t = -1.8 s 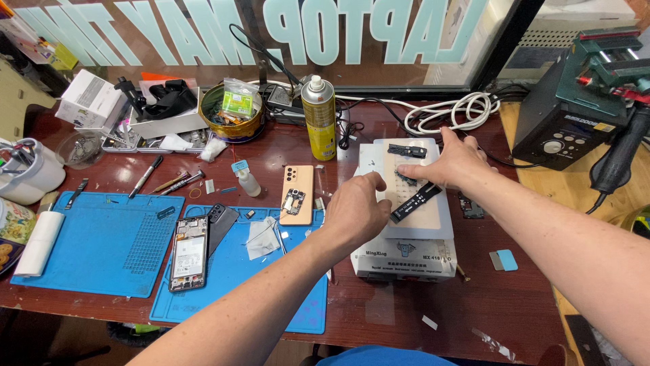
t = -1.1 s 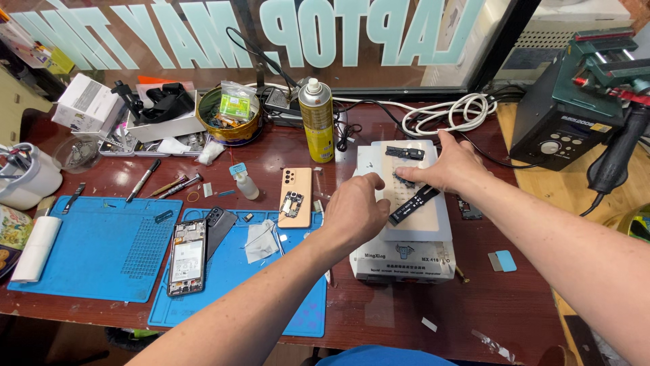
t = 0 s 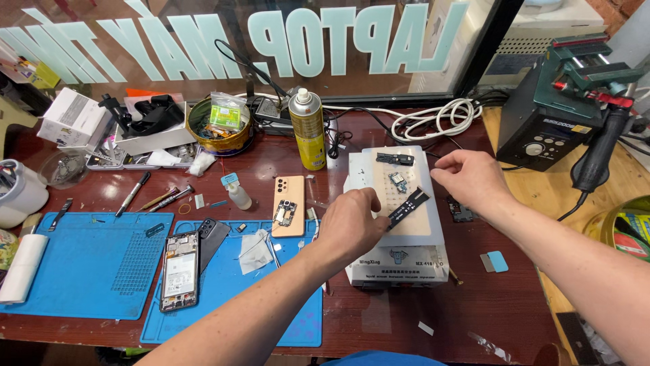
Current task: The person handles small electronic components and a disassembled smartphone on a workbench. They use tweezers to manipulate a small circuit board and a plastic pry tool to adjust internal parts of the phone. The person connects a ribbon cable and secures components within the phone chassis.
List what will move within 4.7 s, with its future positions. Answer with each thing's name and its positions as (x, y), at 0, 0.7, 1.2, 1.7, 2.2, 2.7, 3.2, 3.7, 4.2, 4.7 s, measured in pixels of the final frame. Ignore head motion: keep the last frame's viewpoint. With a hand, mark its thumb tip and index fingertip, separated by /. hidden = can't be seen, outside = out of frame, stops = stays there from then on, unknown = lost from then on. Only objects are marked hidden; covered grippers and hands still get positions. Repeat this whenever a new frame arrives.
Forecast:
small blue circuit board: (398, 182) (400, 179) (397, 169) (402, 162) (411, 159) (405, 160) (398, 165) (390, 170) (383, 174) (415, 151)
long metal tweezers: (273, 251) (273, 251) hidden hidden hidden hidden (292, 299) (304, 264) (509, 108) (576, 93)
left hand: (384, 222)/(373, 212) (382, 211)/(371, 201) (386, 171)/(391, 167) (389, 162)/(394, 158) (401, 169)/(405, 159) (406, 165)/(402, 168) (289, 248)/(283, 254) (302, 249)/(292, 255) (375, 147)/(396, 163) (404, 137)/(412, 142)
right hand: (434, 175)/(441, 169) (400, 188)/(404, 176) (412, 175)/(407, 162) (415, 164)/(411, 155) (423, 164)/(418, 152) (417, 164)/(406, 149) (387, 174)/(376, 162) (397, 167)/(386, 161) (452, 133)/(447, 135) (480, 105)/(478, 100)

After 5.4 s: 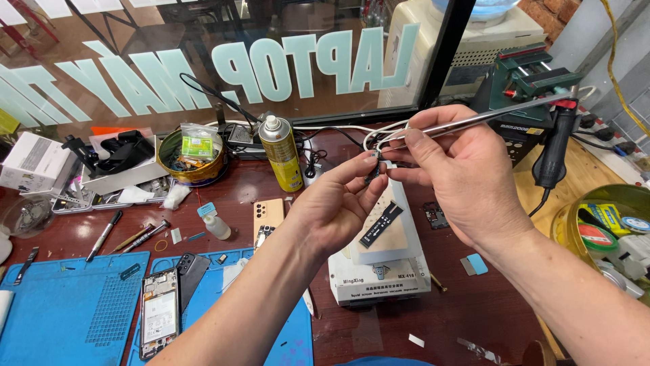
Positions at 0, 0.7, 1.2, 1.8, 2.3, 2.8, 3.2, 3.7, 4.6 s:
long metal tweezers: (475, 120) (467, 112) (440, 119) (459, 107) (460, 108) (463, 107) (466, 109) (456, 109) (454, 114)
right hand: (412, 132)/(412, 122) (401, 133)/(398, 129) (417, 113)/(402, 124) (408, 119)/(405, 117) (400, 129)/(399, 124) (407, 121)/(405, 116) (405, 125)/(403, 120) (393, 135)/(393, 133) (413, 120)/(403, 125)

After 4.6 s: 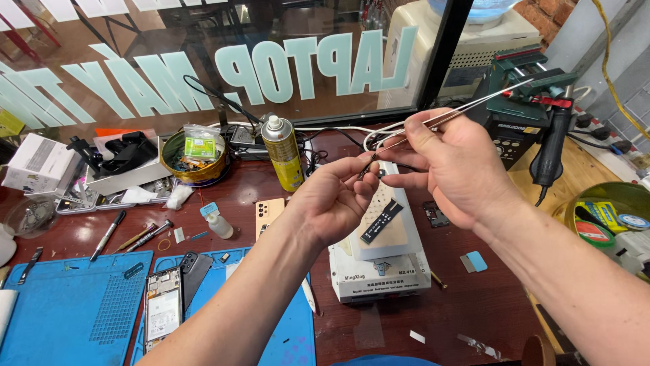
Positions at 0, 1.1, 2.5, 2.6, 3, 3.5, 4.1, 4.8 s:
small blue circuit board: (366, 169) (363, 181) (365, 166) (364, 166) (365, 166) (366, 168) (370, 193) (372, 197)
long metal tweezers: (455, 112) (430, 126) (444, 121) (447, 117) (448, 115) (454, 113) (475, 143) (465, 161)
left hand: (362, 158)/(371, 159) (366, 167)/(372, 172) (358, 160)/(371, 155) (357, 159)/(370, 156) (358, 160)/(371, 153) (361, 163)/(372, 152) (362, 197)/(366, 181) (363, 199)/(364, 192)
right hand: (414, 118)/(405, 123) (399, 135)/(392, 146) (413, 120)/(396, 129) (411, 118)/(400, 124) (409, 117)/(401, 122) (415, 118)/(405, 123) (447, 153)/(441, 165) (436, 171)/(432, 183)

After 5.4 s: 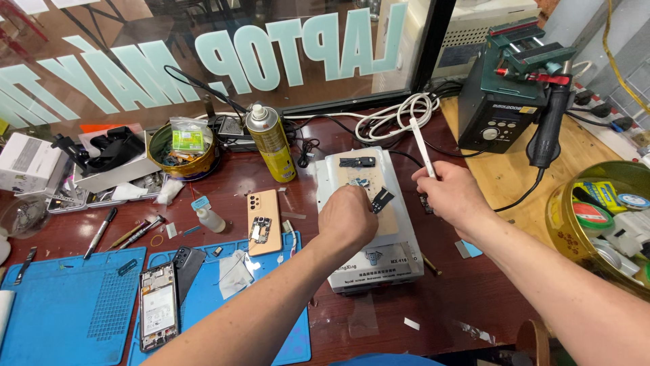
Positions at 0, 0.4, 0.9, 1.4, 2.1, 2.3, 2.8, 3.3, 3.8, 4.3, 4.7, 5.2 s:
small blue circuit board: (360, 183) (360, 183) (361, 182) (355, 161) stops
black plastic speaker module: (357, 162) (357, 162) (357, 162) (357, 148) (383, 162) (380, 157) (350, 158) (356, 166) (342, 192) (323, 208) (265, 255) (250, 279)
black ribbon cable with white print: (381, 200) (381, 200) (381, 200) (381, 200) (381, 200) (381, 200) (381, 200) (381, 200) (372, 216) (375, 209) (303, 191) (253, 248)
long metal tweezers: (424, 153) (436, 211) (429, 225) stops
left hand: (365, 218)/(366, 216) (364, 213)/(365, 212) (359, 187)/(351, 180) (349, 165)/(344, 162) (367, 214)/(360, 206) (377, 192)/(365, 188) (357, 155)/(351, 165) (357, 155)/(352, 167) (340, 176)/(337, 186) (321, 197)/(320, 203) (263, 246)/(261, 248) (249, 269)/(242, 262)
right hand: (421, 181)/(414, 180) (435, 221)/(443, 214) (388, 160)/(390, 146) (377, 152)/(382, 142) (401, 170)/(403, 165) (401, 164)/(396, 160) (373, 160)/(369, 166) (381, 161)/(375, 166) (391, 209)/(383, 189) (397, 207)/(399, 191) (335, 196)/(339, 197) (277, 262)/(278, 260)

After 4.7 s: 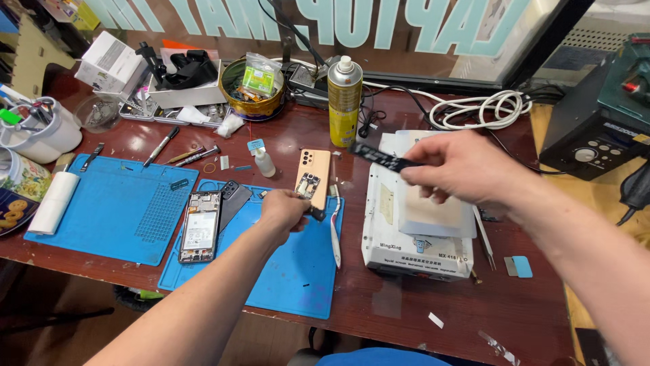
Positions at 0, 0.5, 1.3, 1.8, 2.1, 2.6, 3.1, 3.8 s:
black plastic speaker module: (314, 211) (294, 231) (303, 233) stops
black ribbon cable with white print: (384, 159) (305, 204) (308, 215) stops
open phone chassis with battery: (200, 227) (200, 227) (207, 188) (410, 164) (431, 196) (436, 194) (430, 193) (430, 193)
left hand: (308, 204)/(306, 205) (289, 221)/(284, 213) (221, 203)/(183, 181) (422, 188)/(392, 130) (395, 189)/(392, 187) (394, 197)/(395, 198) (374, 187)/(372, 195) (312, 198)/(295, 188)
right hand: (406, 175)/(407, 177) (318, 223)/(320, 221) (299, 190)/(302, 190) (456, 136)/(441, 137) (487, 170)/(472, 169) (485, 175)/(473, 175) (505, 143)/(501, 146) (481, 123)/(460, 133)

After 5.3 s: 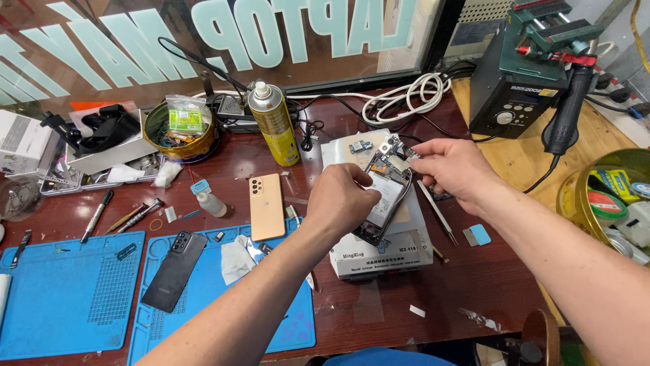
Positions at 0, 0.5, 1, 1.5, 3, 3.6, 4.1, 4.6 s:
open phone chassis with battery: (383, 201) (383, 206) (381, 201) (380, 201) (378, 201) (379, 202) (391, 192) (397, 191)
left hand: (375, 196)/(366, 185) (375, 186)/(360, 159) (371, 191)/(365, 158) (372, 191)/(369, 164) (373, 194)/(373, 158) (377, 195)/(369, 160) (409, 210)/(388, 181) (410, 212)/(389, 181)
right hand: (412, 164)/(407, 158) (407, 163)/(402, 156) (406, 167)/(406, 154) (404, 169)/(407, 155) (403, 163)/(404, 161) (391, 158)/(397, 160) (399, 156)/(400, 159) (397, 153)/(398, 158)

